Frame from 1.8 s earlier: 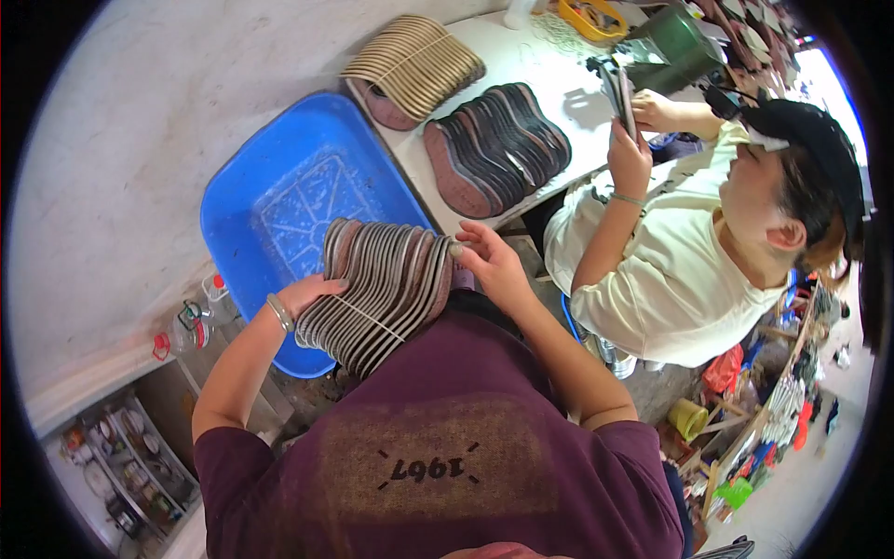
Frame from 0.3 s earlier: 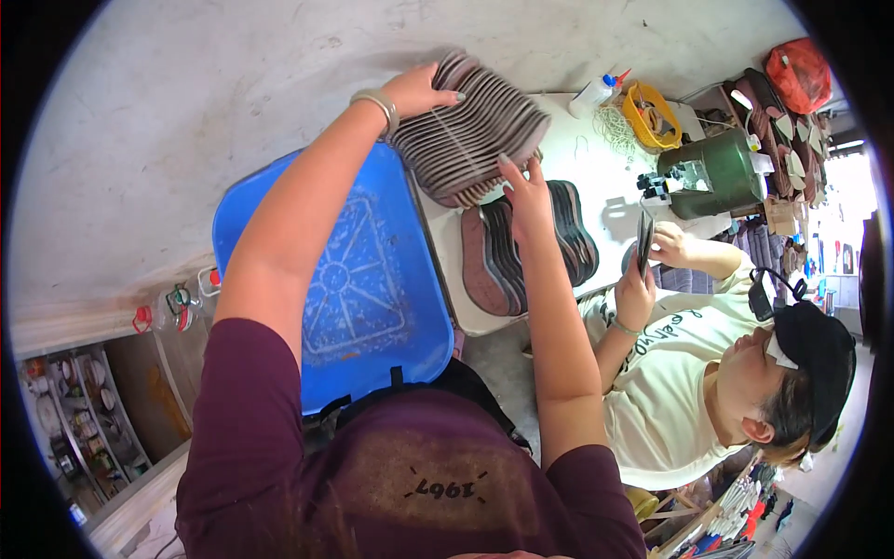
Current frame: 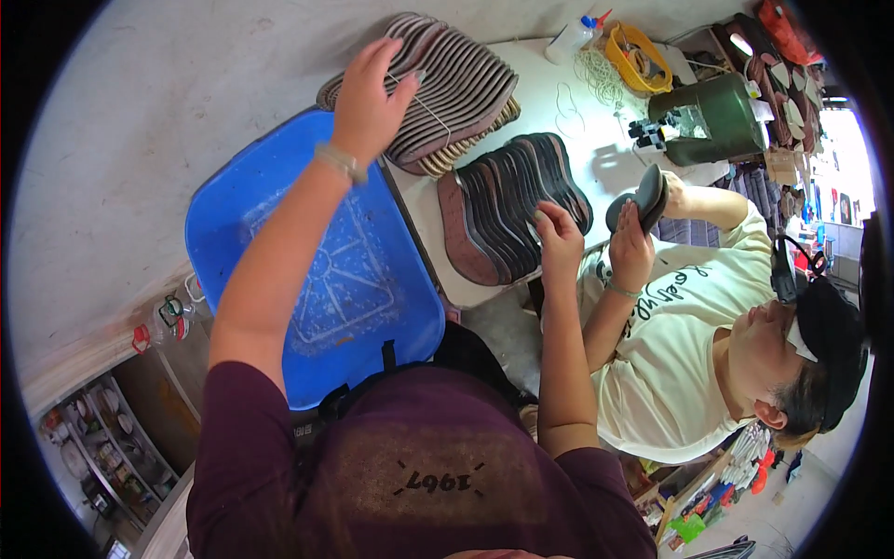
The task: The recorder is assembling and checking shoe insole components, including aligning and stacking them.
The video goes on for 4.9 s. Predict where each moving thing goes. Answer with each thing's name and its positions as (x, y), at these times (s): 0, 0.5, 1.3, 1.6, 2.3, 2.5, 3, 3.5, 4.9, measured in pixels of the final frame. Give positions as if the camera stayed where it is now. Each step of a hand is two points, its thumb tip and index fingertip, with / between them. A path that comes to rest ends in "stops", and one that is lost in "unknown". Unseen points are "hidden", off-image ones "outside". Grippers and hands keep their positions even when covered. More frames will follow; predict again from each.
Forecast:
pink insole with dark edging: (464, 235) (462, 234) (517, 203) (535, 214) (529, 220) (526, 224) (537, 235) (537, 228) (525, 236)
left hand: (420, 92)/(398, 51) (458, 232)/(443, 226) (529, 243)/(531, 227) (544, 232)/(541, 224) (542, 235)/(541, 234) (536, 238)/(537, 235) (550, 258)/(553, 247) (545, 218)/(543, 213) (486, 310)/(484, 293)
right hand: (537, 216)/(539, 205) (486, 263)/(493, 238) (538, 240)/(539, 229) (563, 245)/(562, 236) (526, 272)/(546, 250) (532, 277)/(550, 258) (554, 276)/(558, 272) (556, 279)/(582, 256) (519, 245)/(522, 240)

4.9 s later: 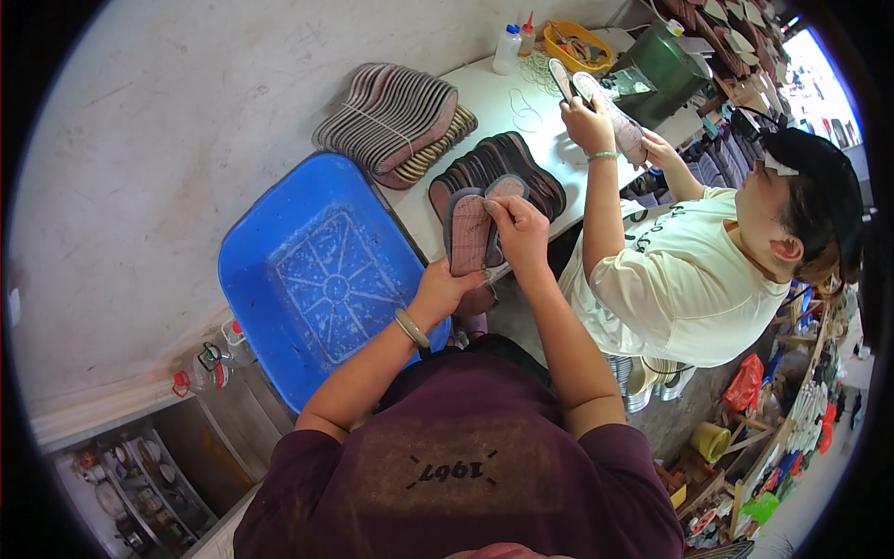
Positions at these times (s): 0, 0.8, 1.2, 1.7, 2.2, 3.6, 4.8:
pink insole with dark edging: (469, 245) (466, 275) (461, 275) (444, 275) (434, 256) (486, 206) (590, 99)
left hand: (482, 276)/(479, 264) (481, 303)/(477, 294) (478, 305)/(475, 290) (464, 302)/(462, 284) (442, 261)/(443, 251) (477, 196)/(485, 193) (586, 87)/(582, 89)
right hand: (490, 204)/(493, 201) (479, 222)/(478, 209) (477, 218)/(477, 201) (456, 236)/(453, 222) (459, 293)/(455, 273) (500, 276)/(491, 274) (607, 127)/(600, 127)

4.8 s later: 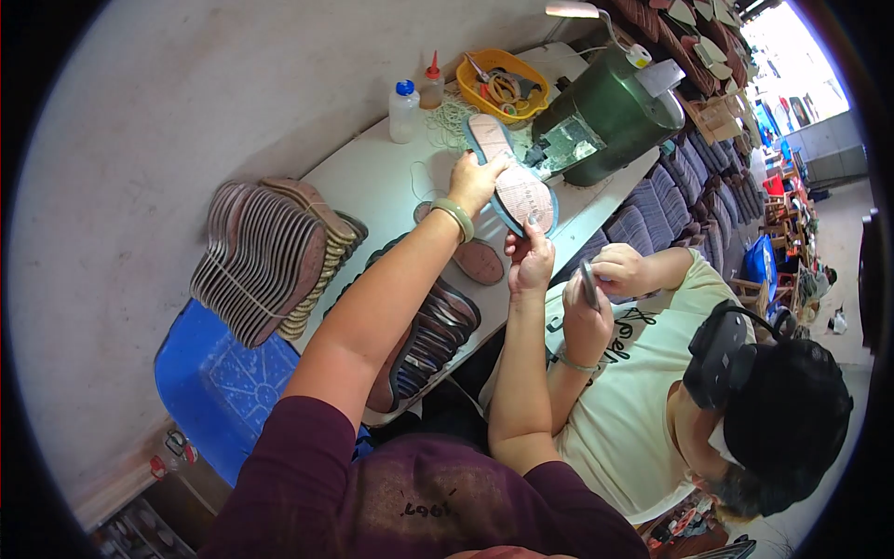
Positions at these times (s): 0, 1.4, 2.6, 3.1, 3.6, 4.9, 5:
pink insole with dark edging: (511, 177) (484, 185) (509, 220) (519, 202) (517, 192) (509, 184) (506, 182)
left hand: (507, 160)/(503, 158) (496, 173)/(494, 169) (510, 180)/(480, 166) (506, 172)/(475, 167) (496, 161)/(464, 161) (517, 176)/(501, 164) (512, 174)/(496, 167)
right hand: (533, 220)/(523, 221) (523, 180)/(521, 198) (531, 208)/(523, 213) (541, 195)/(539, 207) (546, 197)/(543, 197) (529, 185)/(520, 198) (525, 182)/(516, 196)

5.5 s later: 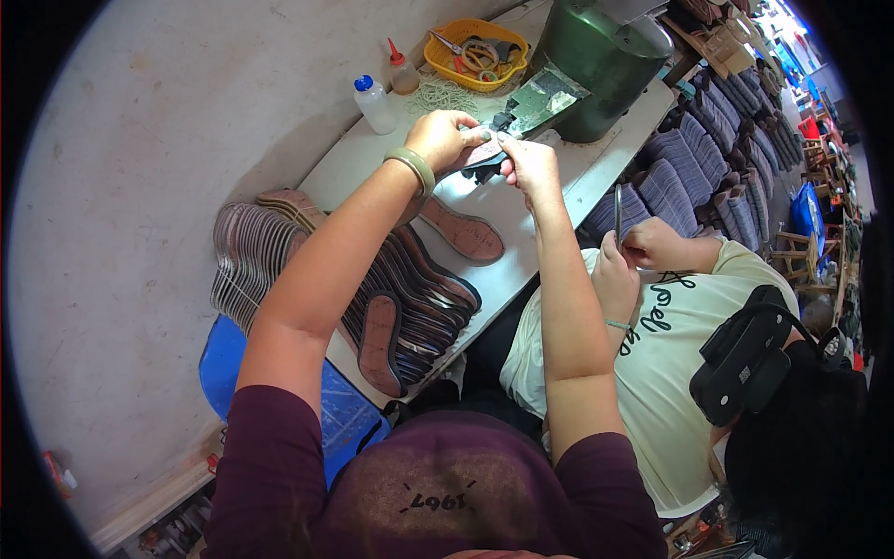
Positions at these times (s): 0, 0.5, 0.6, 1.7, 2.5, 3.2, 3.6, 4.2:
pink insole with dark edging: (472, 157) (491, 201) (509, 198) (479, 147) (347, 385) (339, 411) (334, 403) (335, 393)
left hand: (485, 139)/(475, 134) (485, 140)/(473, 134) (486, 140)/(475, 140) (436, 112)/(427, 113) (303, 431)/(348, 383) (280, 410)/(337, 406) (280, 380)/(311, 396) (289, 360)/(322, 366)
right hand: (503, 138)/(496, 155) (488, 226)/(486, 200) (517, 218)/(514, 199) (505, 160)/(515, 171) (355, 423)/(326, 379) (322, 381)/(316, 360) (364, 419)/(351, 405) (347, 445)/(332, 410)

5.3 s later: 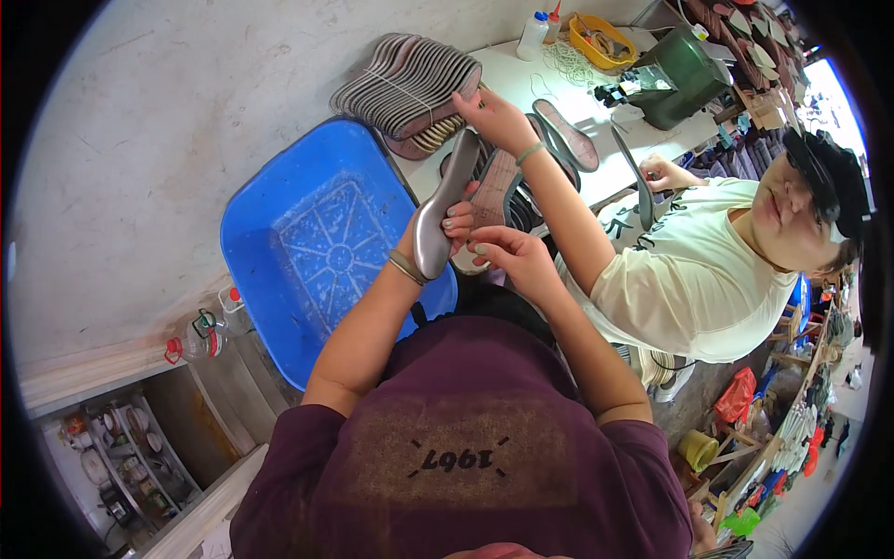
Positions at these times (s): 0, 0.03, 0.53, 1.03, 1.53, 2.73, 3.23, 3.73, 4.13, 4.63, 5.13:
pink insole with dark edging: (444, 203) (445, 203) (459, 210) (507, 202) (567, 127) (562, 137) stops
pink insole with gray edging: hidden hidden hidden hidden hidden hidden (440, 87) (495, 20) (412, 99) (353, 230) (384, 233)
left hand: (451, 194)/(476, 185) (453, 195)/(477, 185) (443, 193)/(455, 191) (416, 192)/(409, 182) (416, 114)/(412, 101) (427, 95)/(423, 91) (444, 102)/(426, 91) (445, 101)/(420, 92) (415, 115)/(433, 95) (386, 238)/(388, 216) (409, 237)/(414, 224)
right hand: (479, 251)/(469, 236) (481, 252)/(471, 239) (462, 263)/(464, 228) (505, 222)/(504, 201) (444, 84)/(444, 83) (465, 77)/(462, 69) (451, 69)/(446, 69) (531, 24)/(533, 16) (480, 118)/(473, 101) (425, 235)/(381, 203) (442, 244)/(403, 206)

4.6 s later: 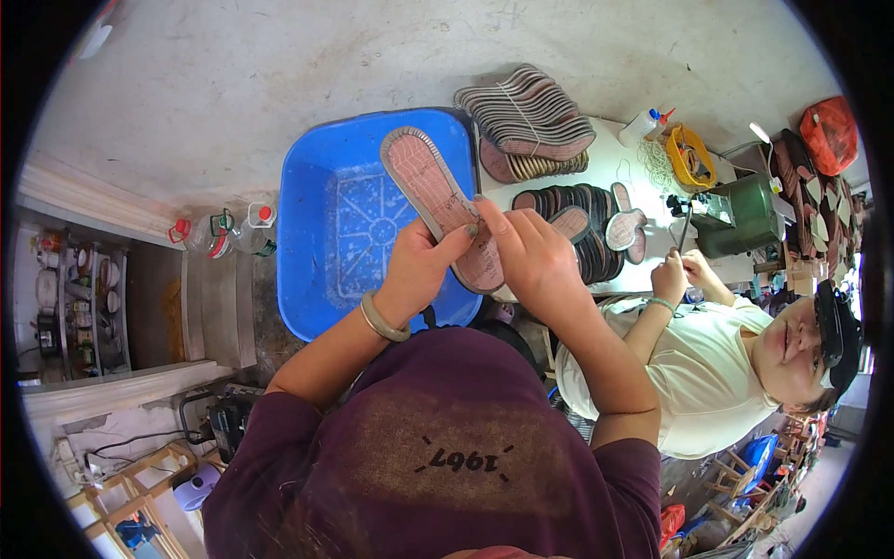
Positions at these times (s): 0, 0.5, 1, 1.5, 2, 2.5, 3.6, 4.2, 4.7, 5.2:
pink insole with gray edging: (444, 210) (464, 227) (468, 232) (471, 235) (480, 242) (489, 251) (486, 246) (495, 236) (490, 225) (508, 185)
left hand: (466, 232)/(475, 215) (483, 242)/(489, 234) (489, 255)/(497, 243) (492, 259)/(499, 246) (497, 266)/(504, 253) (500, 274)/(506, 259) (504, 261)/(507, 252) (498, 246)/(514, 245) (494, 231)/(505, 237) (503, 172)/(521, 180)
right hand: (502, 245)/(488, 200) (507, 261)/(498, 213) (517, 266)/(518, 221) (517, 261)/(521, 225) (521, 280)/(510, 245) (530, 274)/(535, 241) (522, 327)/(514, 306) (520, 294)/(521, 283) (501, 254)/(490, 259) (547, 232)/(546, 213)

